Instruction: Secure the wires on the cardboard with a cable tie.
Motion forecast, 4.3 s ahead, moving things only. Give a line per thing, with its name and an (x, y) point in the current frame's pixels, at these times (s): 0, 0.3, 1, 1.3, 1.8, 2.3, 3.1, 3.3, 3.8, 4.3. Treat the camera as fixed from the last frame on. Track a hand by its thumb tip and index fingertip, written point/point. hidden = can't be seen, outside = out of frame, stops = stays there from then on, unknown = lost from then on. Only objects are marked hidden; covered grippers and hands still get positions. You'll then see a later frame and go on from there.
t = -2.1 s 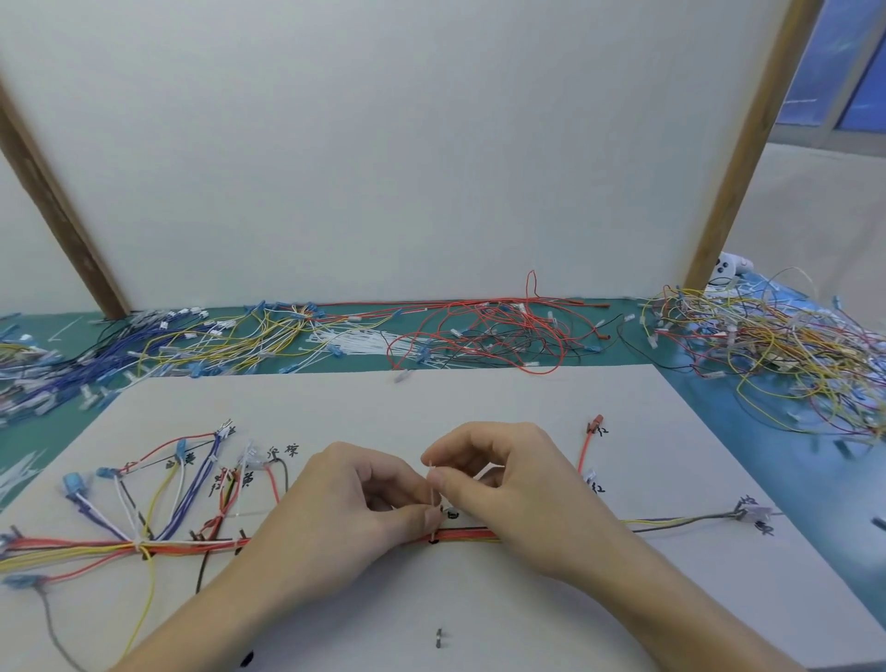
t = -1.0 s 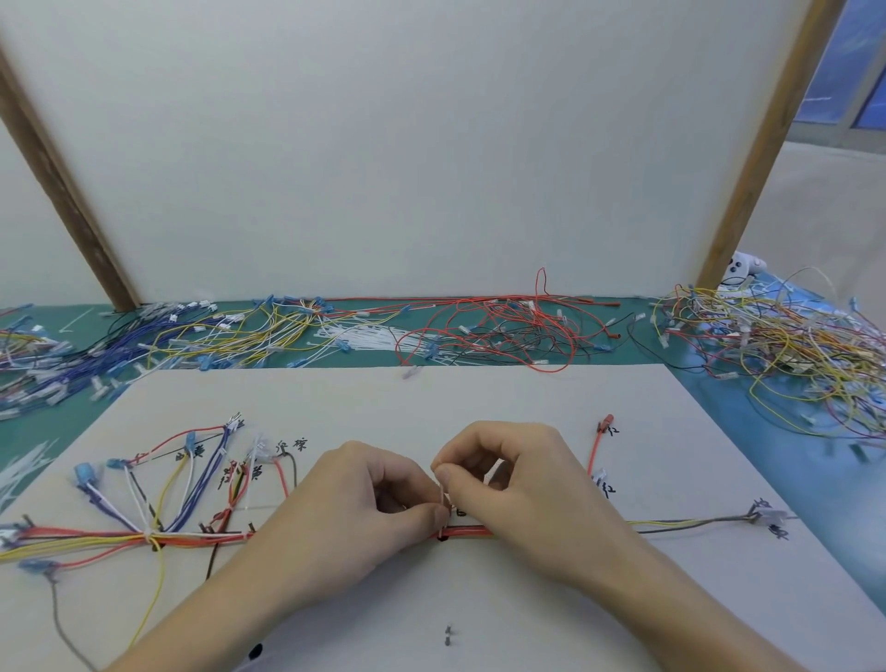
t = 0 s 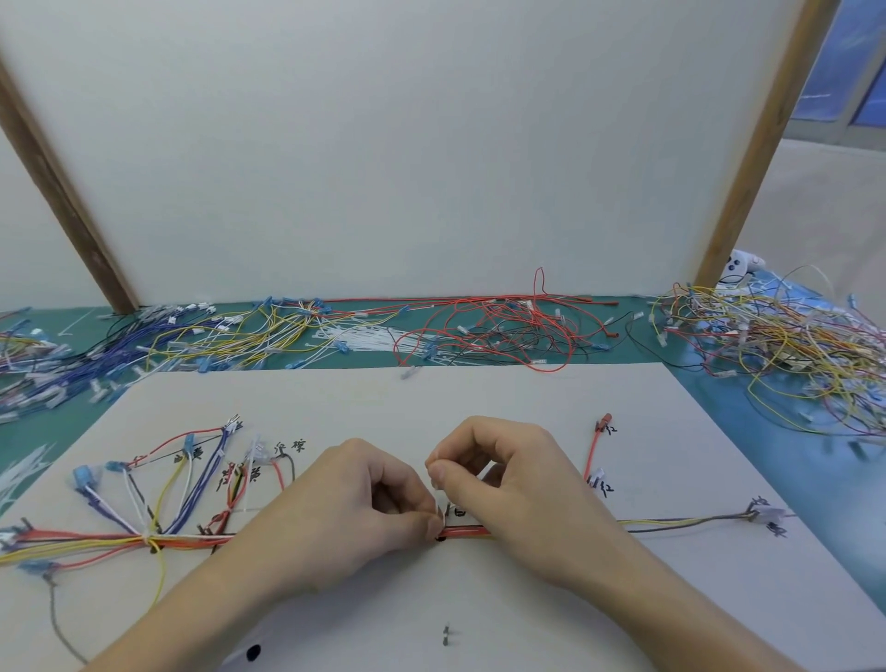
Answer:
left hand: (445, 519)/(440, 522) (442, 526)/(435, 533) (442, 524)/(427, 530) (437, 525)/(427, 531) (443, 525)/(419, 529) (439, 526)/(417, 538) (446, 505)/(442, 507) (447, 503)/(443, 507) (451, 509)/(441, 511) (449, 507)/(437, 513)
right hand: (438, 468)/(437, 478) (441, 464)/(438, 472) (439, 470)/(437, 477) (444, 456)/(441, 464) (435, 484)/(436, 487) (434, 469)/(437, 473) (372, 336)/(368, 337) (383, 334)/(374, 331) (375, 310)/(366, 314) (377, 287)/(369, 286)

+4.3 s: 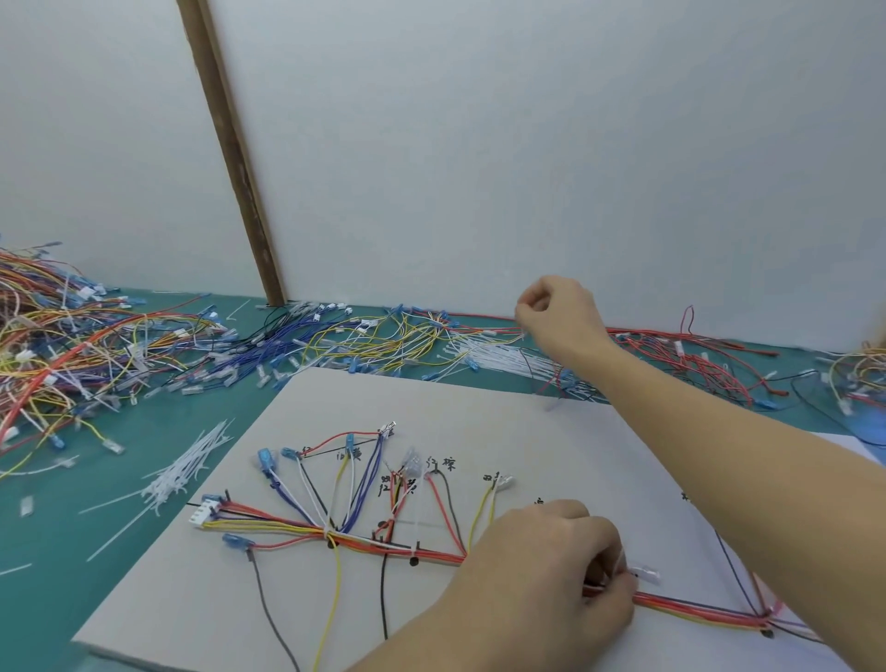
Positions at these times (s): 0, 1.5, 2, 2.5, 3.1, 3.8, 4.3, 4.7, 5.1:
white cable tie: (522, 316) (724, 502) (738, 484) (763, 475) (775, 479) (739, 535) (742, 545) (742, 543) (753, 557)
left hand: (635, 570)/(616, 573) (725, 548)/(721, 504) (726, 533)/(731, 547) (722, 535)/(722, 550) (731, 559)/(732, 557) (754, 623)/(746, 612) (742, 621)/(747, 611) (734, 610)/(739, 600) (734, 615)/(743, 605)
right hand: (525, 311)/(519, 309) (714, 511)/(718, 518) (738, 493)/(733, 495) (781, 456)/(744, 447) (771, 490)/(779, 494) (736, 525)/(740, 528) (743, 538)/(747, 543) (735, 539)/(733, 538) (742, 557)/(747, 562)

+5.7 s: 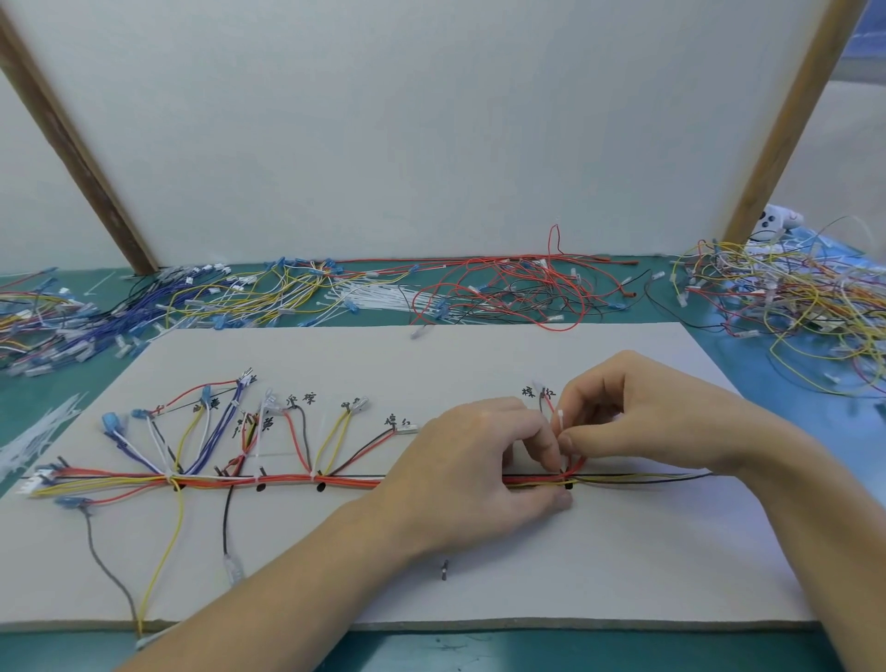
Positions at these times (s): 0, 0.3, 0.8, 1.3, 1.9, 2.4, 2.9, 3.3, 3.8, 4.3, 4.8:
white cable tie: (561, 435) (563, 436) (561, 434) (567, 431) (558, 454) (565, 443) (562, 447) stops
left hand: (574, 497)/(552, 463) (585, 509)/(575, 490) (605, 537)/(581, 492) (581, 462)/(564, 473) (559, 427)/(546, 453) (578, 475)/(551, 437) (558, 467)/(568, 451) (561, 466)/(576, 444) (558, 465)/(573, 445) (557, 465)/(573, 447) (562, 463)/(582, 433)
right hand: (566, 442)/(560, 447) (563, 445)/(555, 439) (562, 446)/(549, 437) (563, 438)/(542, 445) (550, 466)/(549, 446) (555, 452)/(559, 446) (568, 445)/(553, 442) (568, 445)/(549, 429) (573, 441)/(556, 429) (574, 443)/(556, 431) (572, 449)/(556, 438)

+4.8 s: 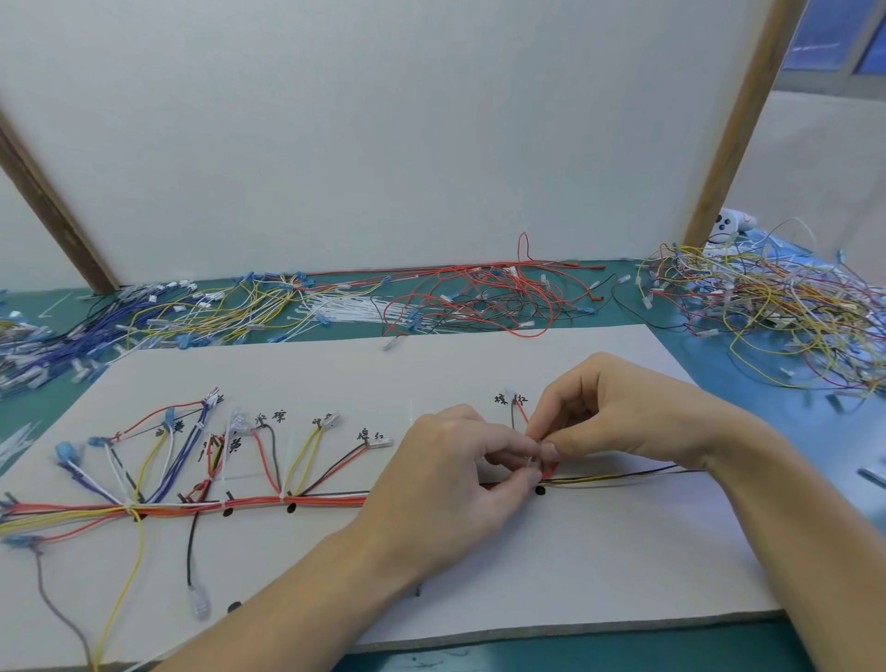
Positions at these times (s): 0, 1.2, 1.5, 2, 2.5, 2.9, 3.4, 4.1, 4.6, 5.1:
left hand: (533, 470)/(551, 439) (536, 447)/(535, 456) (538, 447)/(526, 462) (541, 440)/(535, 456) (535, 442)/(530, 455) (536, 447)/(530, 464) (533, 443)/(529, 464) (540, 458)/(534, 471) (538, 460)/(528, 475) (537, 471)/(528, 479)
right hand: (543, 455)/(527, 445) (530, 438)/(540, 417) (531, 440)/(543, 412) (531, 427)/(528, 405) (527, 421)/(534, 436) (525, 416)/(537, 435) (524, 425)/(534, 442) (530, 418)/(536, 428) (524, 422)/(532, 432) (524, 408)/(537, 417)

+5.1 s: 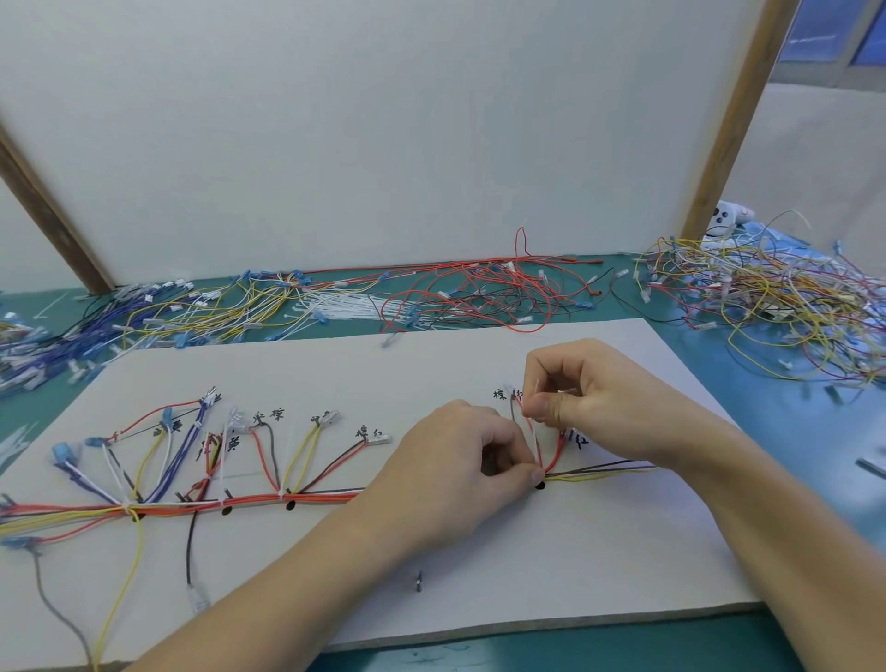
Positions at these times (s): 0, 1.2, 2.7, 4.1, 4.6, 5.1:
multicolored wire harness: (289, 499) (289, 499) (272, 517) (286, 500) stops
right hand: (523, 403)/(535, 412) (527, 413)/(539, 417) (679, 358)/(672, 400) (563, 456)/(546, 430) (578, 413)/(560, 420) (560, 361)/(543, 361)

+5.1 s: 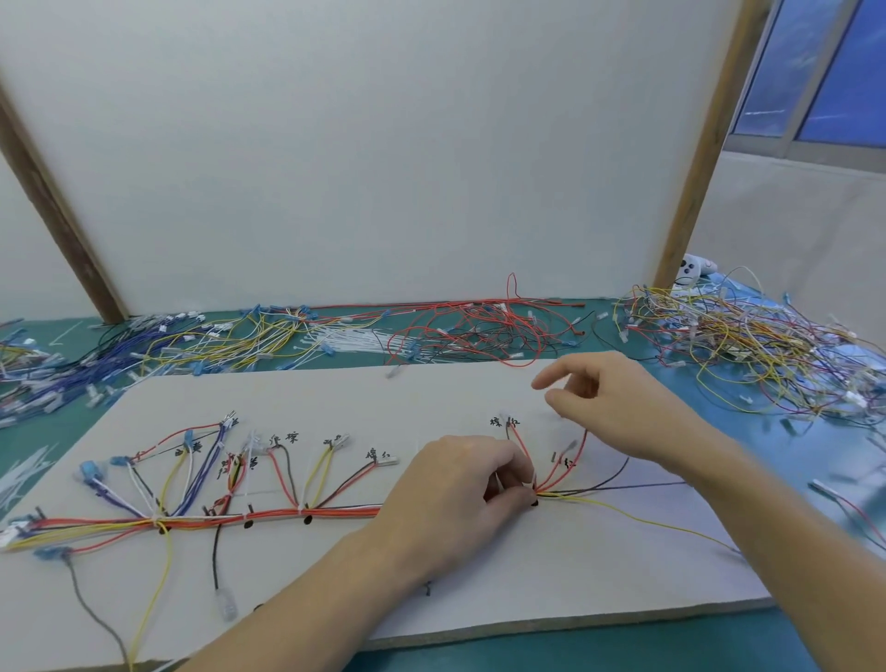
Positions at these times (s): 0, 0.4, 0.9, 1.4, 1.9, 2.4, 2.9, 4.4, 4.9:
white cable tie: (534, 478) (534, 478) (534, 478) (534, 478) (534, 525) (530, 544) (530, 555) stops
multicolored wire harness: (306, 513) (307, 513) (307, 513) (306, 514) (296, 516) (294, 513) (315, 512) (327, 513) (332, 513)
left hand: (536, 492)/(529, 484) (531, 490)/(527, 483) (529, 488)/(530, 476) (392, 357)/(418, 346) (418, 512)/(410, 498) (394, 482)/(395, 488) (309, 457)/(304, 448) (315, 505)/(292, 509) (314, 509)/(294, 509)
right hand: (550, 391)/(536, 391) (526, 410)/(497, 421) (519, 398)/(509, 409) (494, 414)/(490, 426) (444, 481)/(443, 478) (444, 463)/(437, 469) (385, 446)/(380, 442) (376, 439)/(353, 448) (338, 445)/(335, 435)

